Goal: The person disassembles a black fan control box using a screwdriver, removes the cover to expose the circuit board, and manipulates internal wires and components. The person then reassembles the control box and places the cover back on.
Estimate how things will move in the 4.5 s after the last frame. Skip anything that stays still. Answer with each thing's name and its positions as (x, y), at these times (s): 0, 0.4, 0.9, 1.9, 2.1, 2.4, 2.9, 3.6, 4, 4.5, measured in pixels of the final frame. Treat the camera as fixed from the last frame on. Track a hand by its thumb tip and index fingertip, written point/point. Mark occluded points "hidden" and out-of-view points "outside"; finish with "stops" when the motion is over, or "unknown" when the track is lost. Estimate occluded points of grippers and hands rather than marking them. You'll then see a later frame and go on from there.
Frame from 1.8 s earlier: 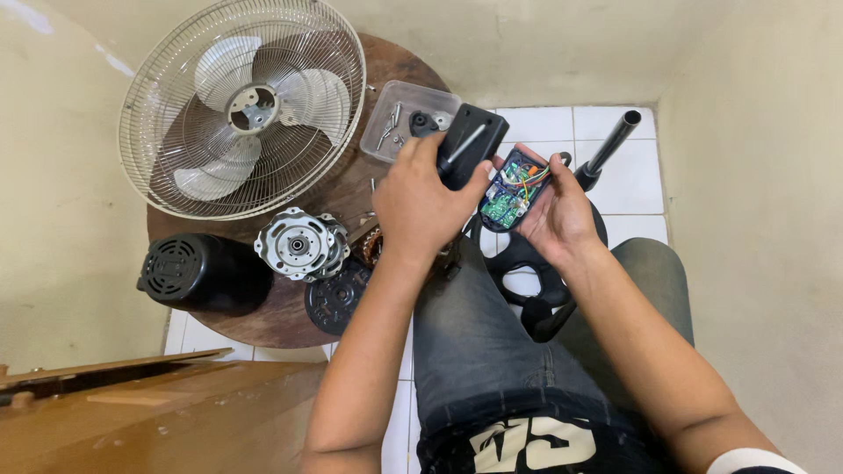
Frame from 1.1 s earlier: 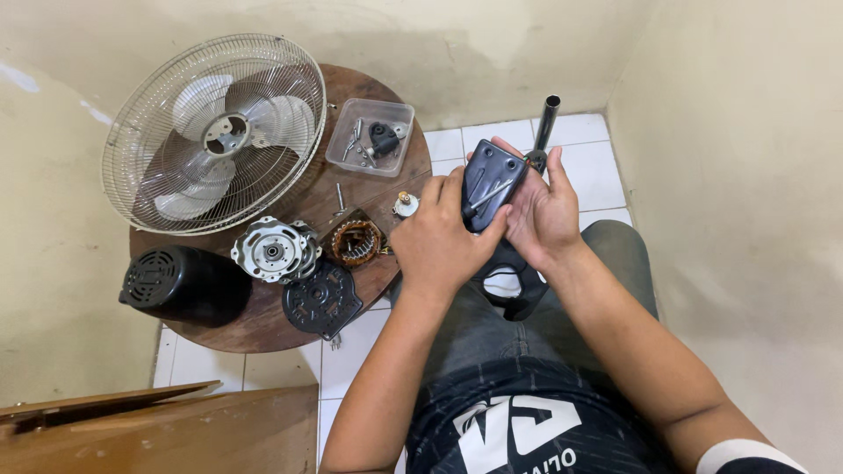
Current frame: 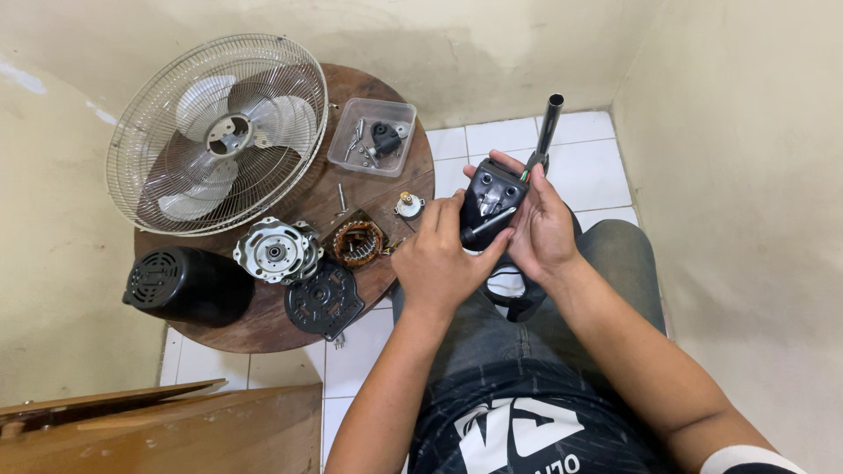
black control box cover: (493, 201) (488, 200) (479, 200) (498, 202) (501, 192) (506, 193) (486, 195) (445, 181) (424, 174) (429, 176)
control box base with circuit board: hidden hidden hidden hidden hidden hidden hidden (477, 197) (469, 209) (469, 218)
black-handled screwdriver: (481, 228) (477, 228) (468, 223) (481, 233) (472, 231) (460, 230) (467, 227) (415, 212) (394, 208) (398, 206)
left hand: (510, 230)/(461, 192) (508, 228)/(458, 192) (492, 223)/(451, 188) (507, 248)/(471, 195) (474, 241)/(469, 186) (466, 239)/(466, 193) (500, 240)/(458, 188) (450, 218)/(427, 185) (429, 213)/(415, 183) (439, 212)/(414, 178)
right hand: (542, 163)/(490, 154) (544, 163)/(485, 154) (556, 156)/(479, 160) (516, 180)/(492, 163) (521, 167)/(491, 159) (526, 172)/(495, 158) (518, 170)/(481, 158) (500, 162)/(477, 139) (491, 167)/(463, 150) (487, 174)/(456, 163)

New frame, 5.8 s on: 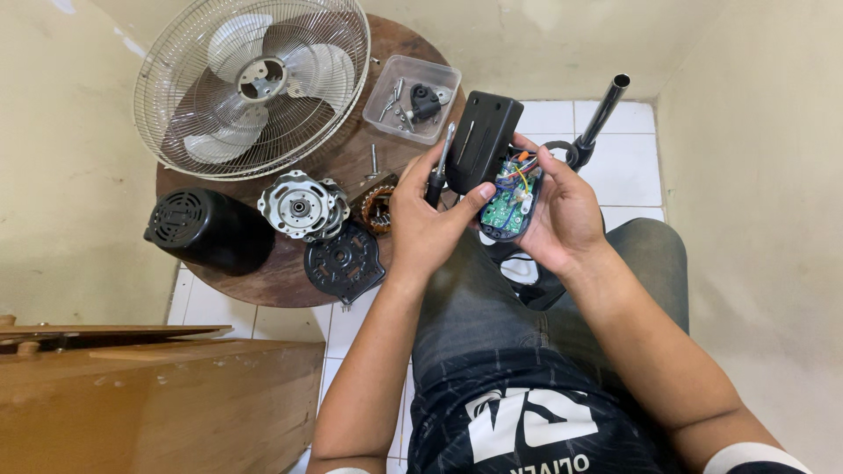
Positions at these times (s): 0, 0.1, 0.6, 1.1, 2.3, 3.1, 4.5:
black control box cover: (482, 141) (484, 140) (484, 143) (488, 148) (483, 170) (464, 177) (457, 172)
control box base with circuit board: (511, 195) (512, 194) (512, 193) (514, 198) (520, 197) (498, 203) (489, 199)
black-handled screwdriver: (440, 169) (440, 168) (442, 171) (444, 172) (440, 187) (421, 186) (411, 169)
left hand: (490, 189)/(450, 140) (491, 189)/(451, 139) (492, 192)/(451, 140) (495, 201)/(453, 146) (481, 218)/(454, 158) (456, 217)/(447, 172) (434, 189)/(439, 171)
right hand: (545, 147)/(508, 136) (547, 147)/(509, 138) (550, 142)/(502, 133) (518, 167)/(498, 141) (545, 141)/(516, 145) (510, 181)/(479, 135) (480, 174)/(471, 152)

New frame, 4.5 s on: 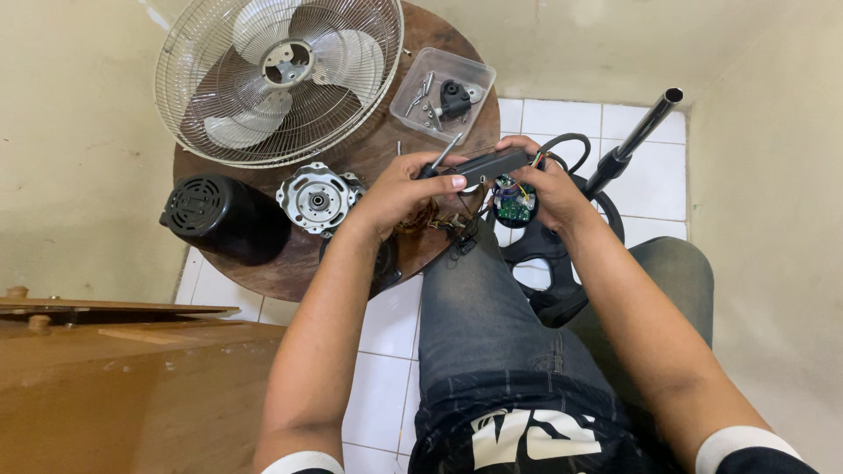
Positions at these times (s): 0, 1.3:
black control box cover: (485, 167) (470, 130)
control box base with circuit board: (515, 198) (504, 181)
black-handled screwdriver: (439, 161) (425, 126)
left hand: (462, 184)/(467, 165) (437, 145)/(434, 147)
right hand: (508, 171)/(500, 148) (497, 132)/(489, 145)

